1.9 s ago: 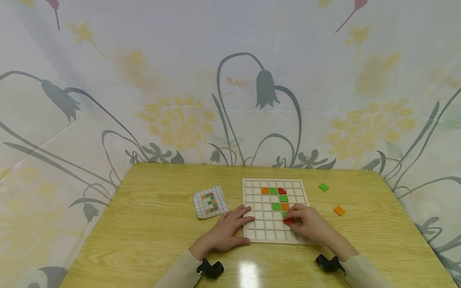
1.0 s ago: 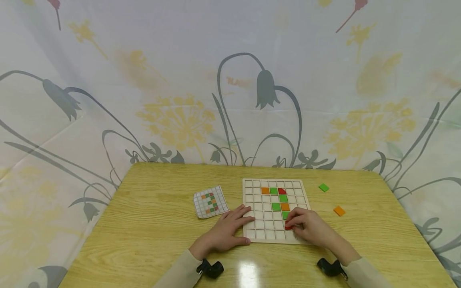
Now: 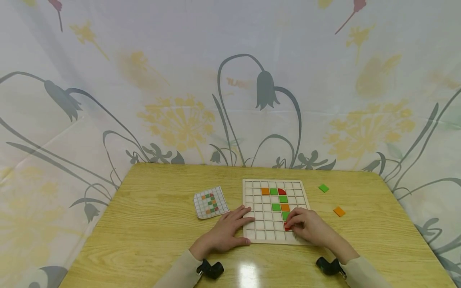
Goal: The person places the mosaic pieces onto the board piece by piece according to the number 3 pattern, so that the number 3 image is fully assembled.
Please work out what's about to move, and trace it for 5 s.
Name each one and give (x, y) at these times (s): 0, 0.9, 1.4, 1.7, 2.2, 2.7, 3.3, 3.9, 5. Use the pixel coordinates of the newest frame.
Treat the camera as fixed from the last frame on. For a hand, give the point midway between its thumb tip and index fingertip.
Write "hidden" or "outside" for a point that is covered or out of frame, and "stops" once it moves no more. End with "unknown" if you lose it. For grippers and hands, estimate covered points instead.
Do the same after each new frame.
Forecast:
right hand: (289, 227) (286, 228) (286, 228) (286, 227) (292, 218) (306, 204) (322, 189) (326, 186) (324, 186)

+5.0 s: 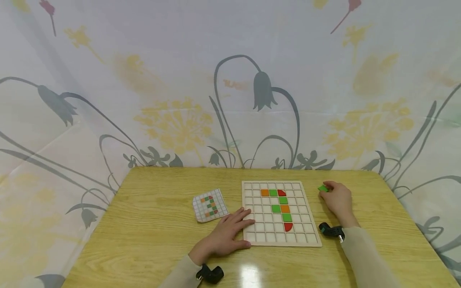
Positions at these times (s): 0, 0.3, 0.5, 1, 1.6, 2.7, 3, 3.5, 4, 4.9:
green square mosaic piece: (323, 189) (325, 188) (324, 190) (319, 192) (306, 200) (280, 227) stops
right hand: (324, 186) (326, 185) (324, 186) (319, 190) (305, 199) (279, 227) (279, 228) (279, 228) (280, 228) (295, 218)

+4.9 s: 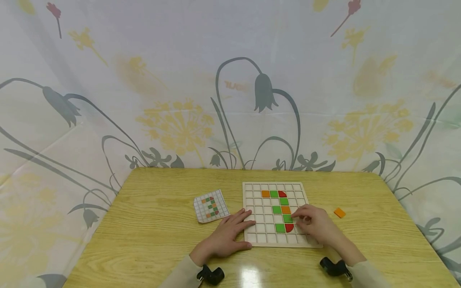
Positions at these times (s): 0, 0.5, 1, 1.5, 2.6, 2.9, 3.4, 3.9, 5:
orange square mosaic piece: (339, 213) (339, 213) (339, 213) (340, 212) (339, 212) (332, 213) (316, 213) (297, 219) hidden
right hand: (295, 219) (317, 210) (333, 208) (337, 206) (336, 208) (327, 211) (312, 213) (295, 219) unknown

